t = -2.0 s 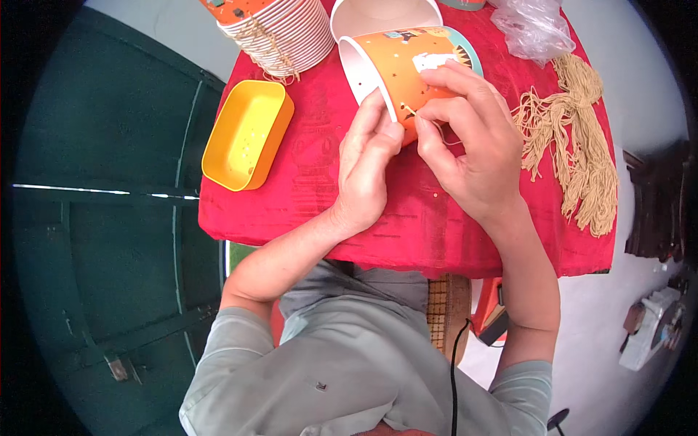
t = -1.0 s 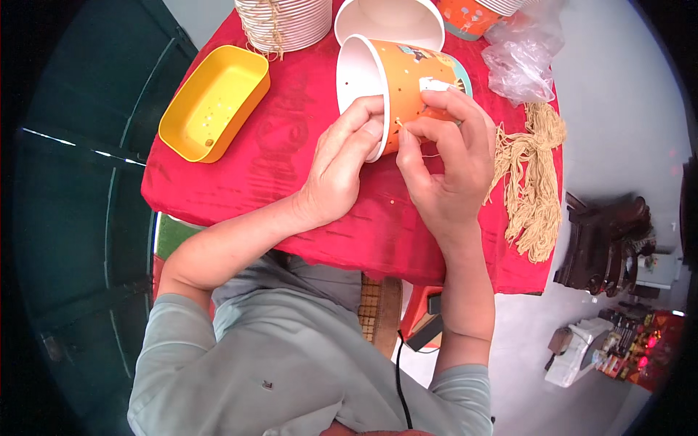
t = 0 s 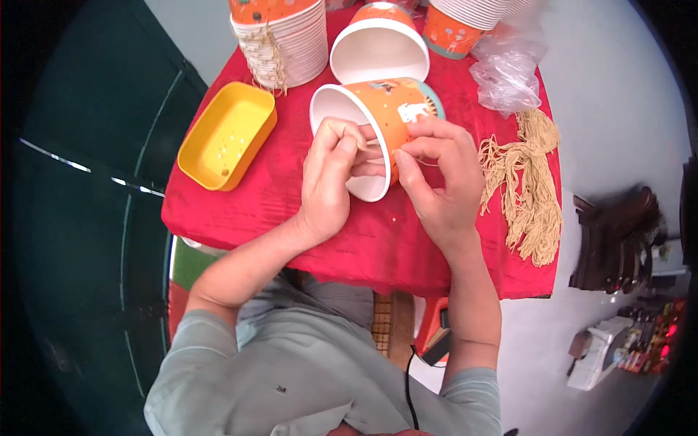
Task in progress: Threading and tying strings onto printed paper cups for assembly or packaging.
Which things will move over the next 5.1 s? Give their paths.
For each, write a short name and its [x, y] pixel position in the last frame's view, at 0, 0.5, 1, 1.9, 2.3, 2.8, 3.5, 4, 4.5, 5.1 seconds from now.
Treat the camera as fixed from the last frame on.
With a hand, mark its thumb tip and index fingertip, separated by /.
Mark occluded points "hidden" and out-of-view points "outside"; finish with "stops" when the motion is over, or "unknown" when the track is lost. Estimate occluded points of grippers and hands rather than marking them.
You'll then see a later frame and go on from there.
orange printed paper cup: [375, 129] [325, 144] [352, 101] [381, 84] [386, 90] [361, 130] [352, 129] [354, 131] [373, 134] [381, 137]
tan string: [376, 147] [365, 153] [412, 135] [430, 123] [443, 137] [431, 143] [419, 131] [430, 129] [436, 154] [444, 146]
left hand: [344, 135]/[358, 142] [358, 148]/[364, 149] [414, 135]/[408, 130] [430, 131]/[423, 125] [434, 140]/[435, 132] [421, 157]/[423, 135] [413, 142]/[406, 140] [421, 132]/[417, 141] [423, 156]/[418, 162] [418, 171]/[416, 184]
right hand: [402, 156]/[414, 150] [386, 157]/[390, 153] [402, 130]/[393, 133] [421, 132]/[424, 126] [428, 134]/[428, 124] [431, 144]/[425, 136] [422, 137]/[417, 131] [437, 135]/[426, 120] [458, 136]/[446, 112] [462, 120]/[450, 102]

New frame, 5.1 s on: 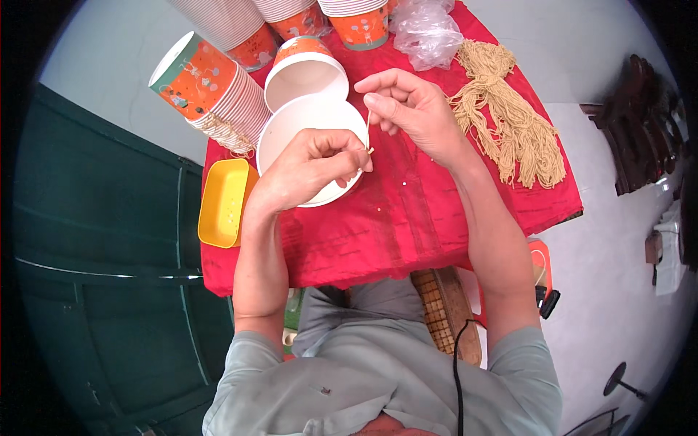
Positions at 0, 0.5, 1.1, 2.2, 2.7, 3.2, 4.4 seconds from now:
orange printed paper cup: [313, 150] [313, 147] [305, 148] [304, 148] [303, 149] [302, 145] [302, 137]
tan string: [369, 129] [383, 108] [307, 134] [293, 133] [289, 136] [302, 158] [303, 169]
left hand: [358, 160]/[365, 171] [357, 157]/[365, 171] [346, 137]/[360, 150] [342, 128]/[350, 136] [344, 138]/[349, 131] [344, 143]/[349, 135] [344, 140]/[337, 135]
right hand: [369, 98]/[355, 90] [403, 49]/[393, 48] [361, 96]/[356, 97] [360, 148]/[356, 140] [362, 149]/[355, 136] [360, 145]/[364, 142] [358, 123]/[355, 130]

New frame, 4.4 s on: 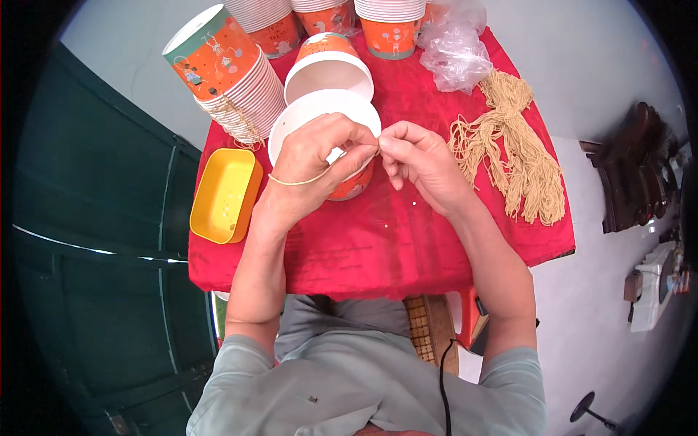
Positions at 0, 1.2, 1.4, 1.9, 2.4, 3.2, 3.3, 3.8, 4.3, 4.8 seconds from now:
tan string: [322, 175] [303, 161] [304, 161] [319, 166] [320, 169] [320, 166] [319, 165] [315, 162] [304, 155] [313, 155]
left hand: [370, 154]/[365, 147] [335, 127]/[329, 130] [336, 130]/[329, 135] [364, 151]/[364, 145] [366, 153]/[362, 153] [359, 159]/[352, 162] [355, 156]/[350, 159] [351, 149]/[346, 155] [360, 139]/[361, 151] [208, 76]/[269, 72]
right hand: [386, 138]/[380, 144] [388, 143]/[385, 151] [391, 139]/[387, 147] [388, 139]/[382, 142] [388, 140]/[382, 141] [384, 150]/[382, 147] [383, 150]/[382, 148] [389, 148]/[387, 152] [383, 171]/[383, 167] [368, 164]/[368, 164]

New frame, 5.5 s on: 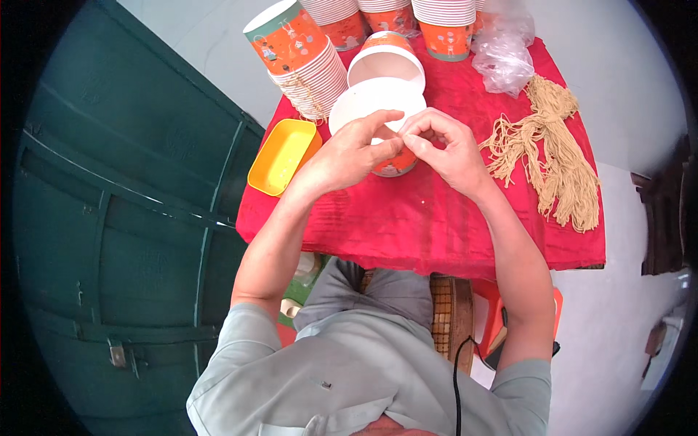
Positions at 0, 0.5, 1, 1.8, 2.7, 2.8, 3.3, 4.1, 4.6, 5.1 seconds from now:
orange printed paper cup: [378, 123] [381, 123] [379, 123] [377, 123] [380, 119] [381, 118] [392, 113] [403, 113] [419, 114] [418, 115]
left hand: [399, 142]/[402, 124] [396, 146]/[392, 146] [394, 150]/[390, 151] [385, 138]/[377, 135] [388, 144]/[396, 148] [390, 148]/[398, 147] [401, 150]/[406, 141] [387, 145]/[392, 143] stops

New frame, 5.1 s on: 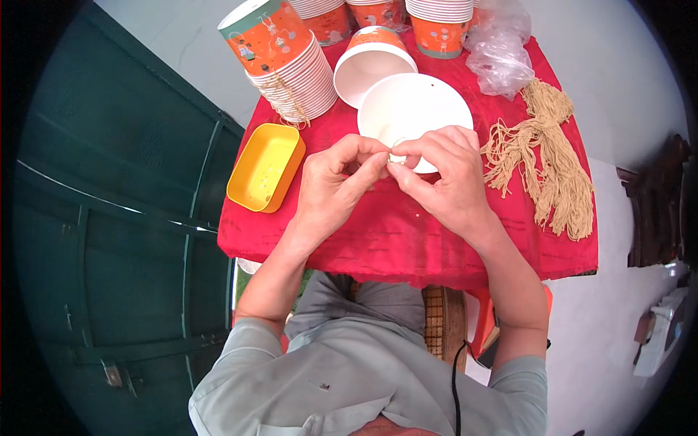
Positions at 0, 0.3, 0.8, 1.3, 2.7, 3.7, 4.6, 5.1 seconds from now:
left hand: [380, 159]/[384, 154] [373, 165]/[373, 161] [370, 156]/[381, 163] [388, 167]/[393, 163] [383, 162]/[381, 157] [382, 149]/[388, 162] [374, 147]/[380, 157] [374, 143]/[375, 148]

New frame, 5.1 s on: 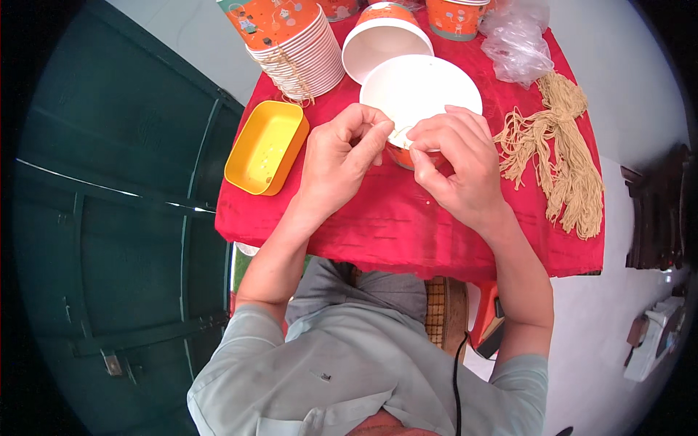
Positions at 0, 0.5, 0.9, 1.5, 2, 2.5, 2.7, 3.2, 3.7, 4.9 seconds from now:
orange printed paper cup: [421, 109] [420, 105] [419, 105] [419, 107] [424, 113] [388, 158] [390, 133] [363, 125] [375, 119] [372, 129]
tan string: [399, 136] [388, 128] [386, 135] [384, 137] [369, 128] [418, 125] [373, 98] [358, 77] [425, 87] [439, 94]
left hand: [386, 125]/[386, 130] [374, 119]/[371, 119] [381, 140]/[385, 127] [379, 133]/[390, 131] [358, 98]/[369, 83] [422, 96]/[449, 93] [351, 59]/[394, 56] [284, 61]/[321, 35] [294, 72]/[301, 54] [361, 177]/[372, 160]
right hand: [419, 151]/[425, 148] [412, 154]/[421, 143] [409, 151]/[411, 139] [406, 160]/[403, 150] [413, 154]/[413, 136] [413, 139]/[403, 131] [429, 122]/[416, 121] [450, 89]/[438, 93] [449, 82]/[436, 93] [472, 86]/[444, 84]

